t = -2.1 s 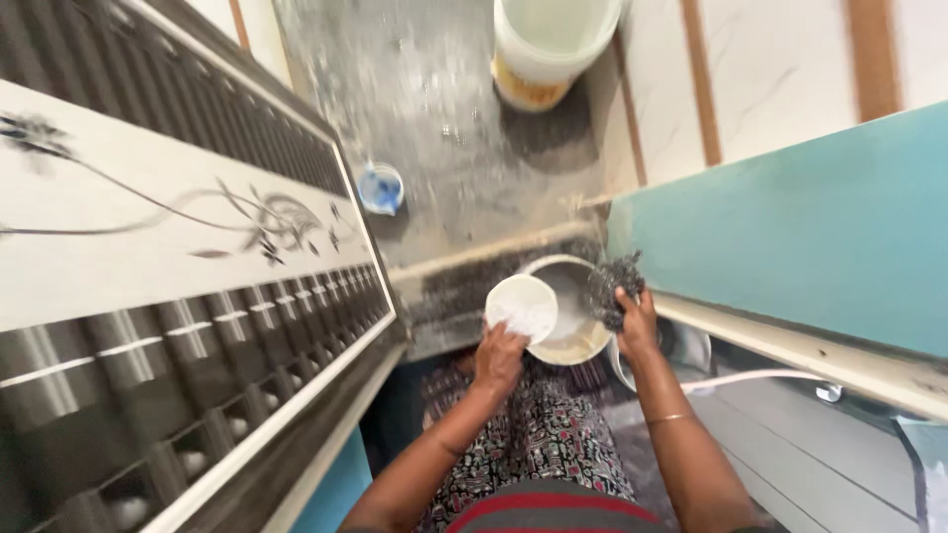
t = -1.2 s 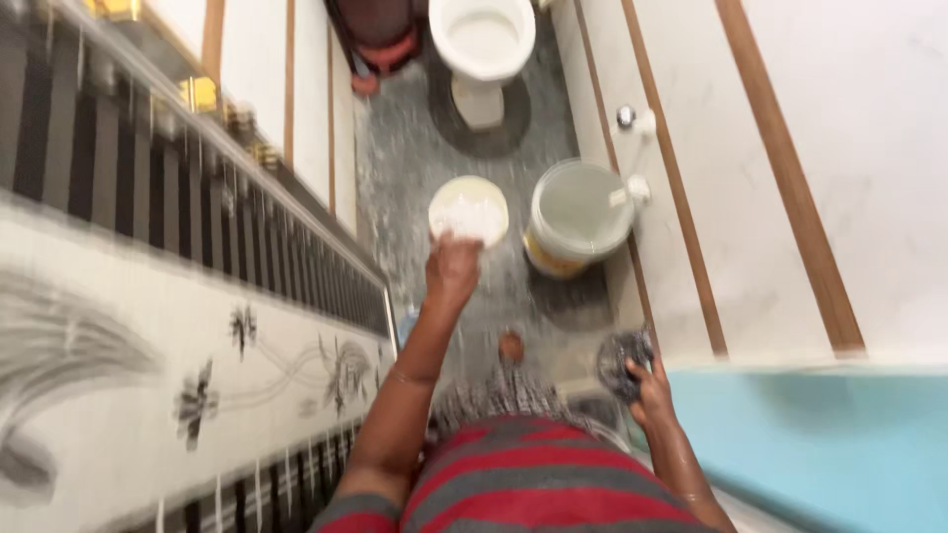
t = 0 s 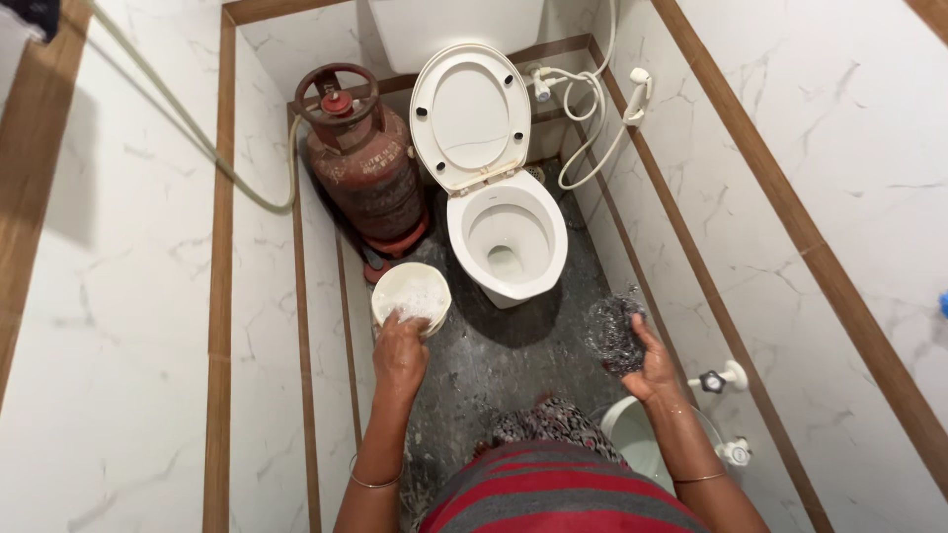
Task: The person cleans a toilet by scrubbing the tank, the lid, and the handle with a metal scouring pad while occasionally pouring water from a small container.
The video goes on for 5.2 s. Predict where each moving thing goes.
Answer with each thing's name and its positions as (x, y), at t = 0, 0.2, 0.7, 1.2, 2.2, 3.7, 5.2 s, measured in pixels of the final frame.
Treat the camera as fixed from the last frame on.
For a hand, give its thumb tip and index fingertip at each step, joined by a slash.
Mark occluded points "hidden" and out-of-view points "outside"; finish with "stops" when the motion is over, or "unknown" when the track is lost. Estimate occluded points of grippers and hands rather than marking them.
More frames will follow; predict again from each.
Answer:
small cream plastic mug: (410, 299) (417, 247) (422, 176) (399, 171) (402, 177) outside outside
metal scouring pad: (616, 333) (622, 284) (498, 124) (461, 94) (525, 235) outside outside
white toilet lid with seat: (470, 114) (470, 114) (446, 91) (438, 87) (491, 196) (474, 171) (474, 171)
left hand: (415, 339)/(427, 321) (417, 285)/(428, 269) (425, 201)/(434, 189) (407, 191)/(416, 181) (410, 198)/(416, 189) outside outside
right hand: (632, 319)/(623, 312) (654, 262)/(626, 262) (494, 99)/(500, 97) (453, 79)/(466, 56) (524, 218)/(527, 226) outside outside

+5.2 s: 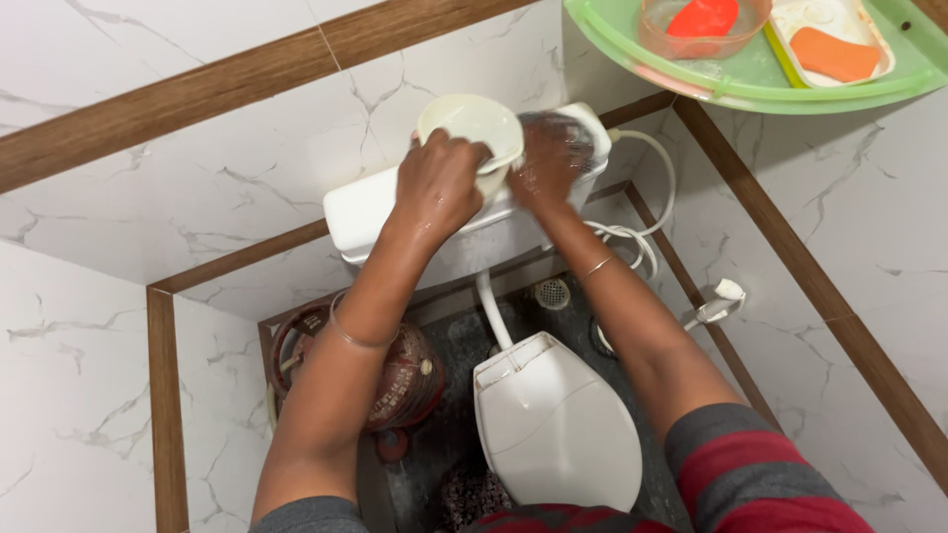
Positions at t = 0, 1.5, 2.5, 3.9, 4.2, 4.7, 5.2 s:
small cream plastic mug: (471, 139) (388, 381) (427, 385) (442, 398) (446, 395) (424, 395) (427, 395)
metal scouring pad: (555, 142) (390, 223) (503, 204) (440, 235) (550, 211) (531, 233) (521, 214)
left hand: (461, 179)/(487, 163) (394, 422)/(403, 402) (424, 430)/(436, 411) (437, 434)/(450, 421) (439, 434)/(453, 422) (420, 437)/(432, 422) (424, 435)/(436, 420)
right hand: (502, 150)/(529, 109) (401, 249)/(366, 256) (490, 226)/(471, 212) (431, 238)/(472, 237) (552, 205)/(545, 205) (566, 212)/(553, 222) (557, 207)/(546, 213)

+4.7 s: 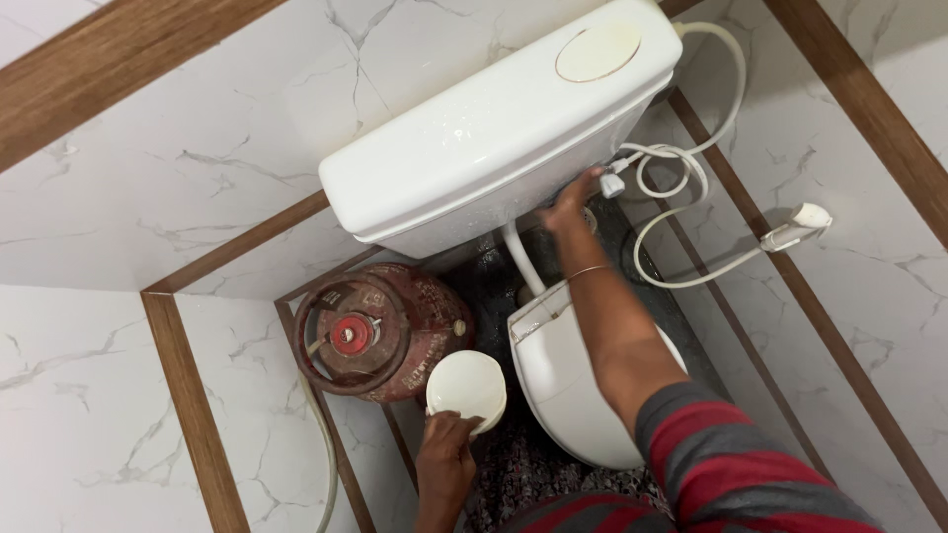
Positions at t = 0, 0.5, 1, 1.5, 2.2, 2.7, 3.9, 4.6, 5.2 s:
small cream plastic mug: (465, 391) (469, 391) (468, 396) (465, 427) (443, 437) (364, 393) (337, 415) (373, 424) (529, 372)
metal scouring pad: (563, 195) (555, 180) (499, 216) (470, 228) (448, 238) (412, 228) (407, 234) (511, 229) (539, 231)
left hand: (465, 435)/(476, 419) (470, 434)/(480, 418) (468, 437)/(479, 422) (466, 470)/(479, 452) (451, 480)/(460, 464) (370, 436)/(377, 417) (344, 457)/(351, 438) (380, 467)/(388, 448) (522, 399)/(533, 399)
right hand: (605, 170)/(586, 180) (601, 172)/(583, 175) (550, 191)/(529, 210) (531, 194)/(499, 220) (456, 227)/(450, 234) (428, 236)/(415, 220) (422, 270)/(408, 242) (509, 237)/(492, 220) (552, 223)/(551, 204)

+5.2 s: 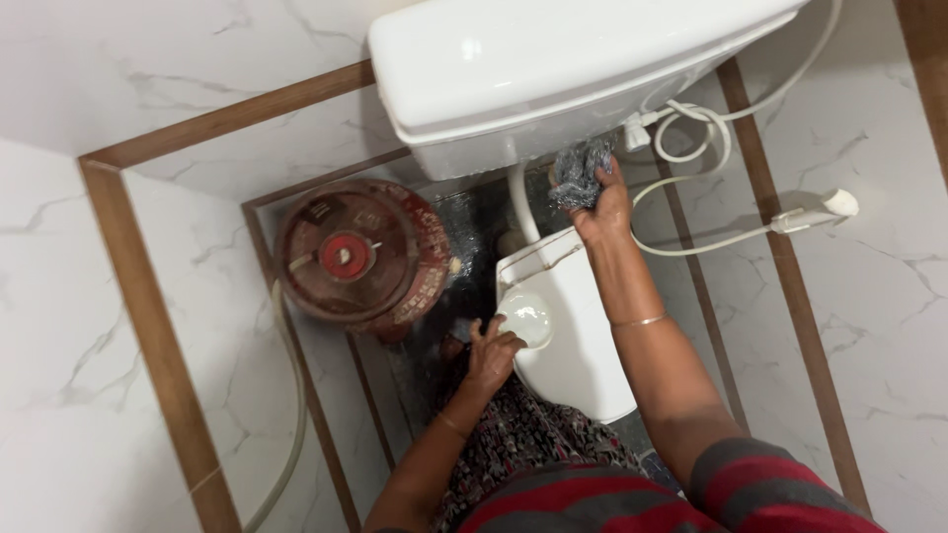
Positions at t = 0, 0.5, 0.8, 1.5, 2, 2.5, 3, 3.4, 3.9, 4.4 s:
metal scouring pad: (581, 175) (547, 161) (514, 189) (503, 190) (495, 190) (627, 150) (618, 149) (567, 173) (566, 169) (564, 164)
left hand: (511, 346)/(523, 348) (520, 345)/(520, 349) (518, 301)/(526, 302) (532, 83)/(533, 44) (524, 88)/(527, 45) (525, 99)/(520, 53) (529, 90)/(530, 48) (521, 87)/(522, 45) (523, 87)/(522, 40) (526, 84)/(523, 33)
right hand: (601, 169)/(599, 147) (530, 161)/(584, 151) (519, 180)/(508, 177) (507, 167)/(473, 138) (516, 173)/(491, 155) (668, 143)/(638, 126) (662, 149)/(620, 134) (612, 133)/(573, 134) (627, 117)/(598, 101) (604, 151)/(570, 139)

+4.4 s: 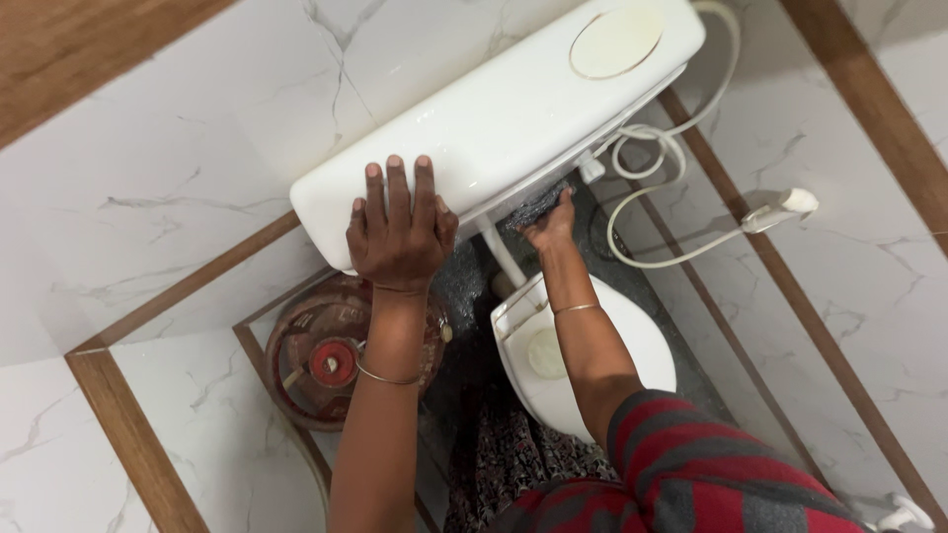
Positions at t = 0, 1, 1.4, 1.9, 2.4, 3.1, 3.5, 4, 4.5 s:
metal scouring pad: (536, 207) (630, 30) (481, 146) (563, 70) (632, 65) (633, 43) (631, 62) (638, 48) (627, 50)
left hand: (435, 200)/(420, 158) (435, 216)/(422, 178) (431, 208)/(411, 176) (422, 216)/(398, 184) (406, 215)/(386, 182) (615, 148)/(606, 60) (619, 140)/(606, 53) (619, 137)/(606, 51) (624, 134)/(612, 48)
right hand: (570, 186)/(537, 183) (626, 11)/(634, 0) (438, 177)/(440, 149) (525, 84)/(539, 55) (590, 88)/(591, 65) (659, 26)/(638, 31) (640, 64)/(643, 23) (636, 80)/(648, 20) (619, 58)/(621, 0)

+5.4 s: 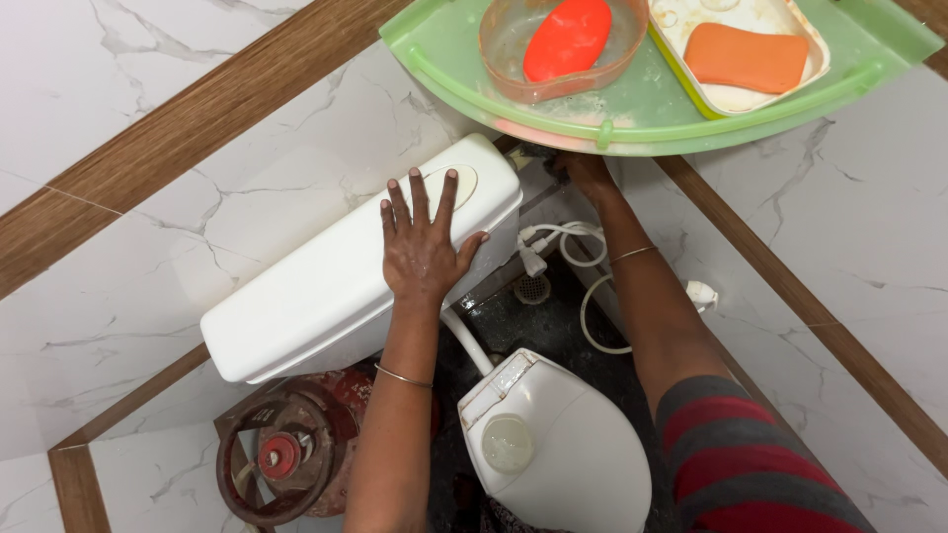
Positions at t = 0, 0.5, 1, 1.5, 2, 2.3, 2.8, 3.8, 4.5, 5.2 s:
metal scouring pad: (554, 163) (579, 185) (603, 205) (625, 224) (562, 246) (554, 213) (534, 250) hidden (536, 241) (574, 239)
right hand: (551, 162)/(548, 154) (541, 139)/(542, 124) (552, 143)/(559, 131) (606, 227)/(630, 216) (548, 256)/(576, 228) (540, 242)/(540, 214) (530, 262)/(529, 257) (499, 269)/(497, 258) (530, 250)/(535, 246) (566, 257)/(572, 237)

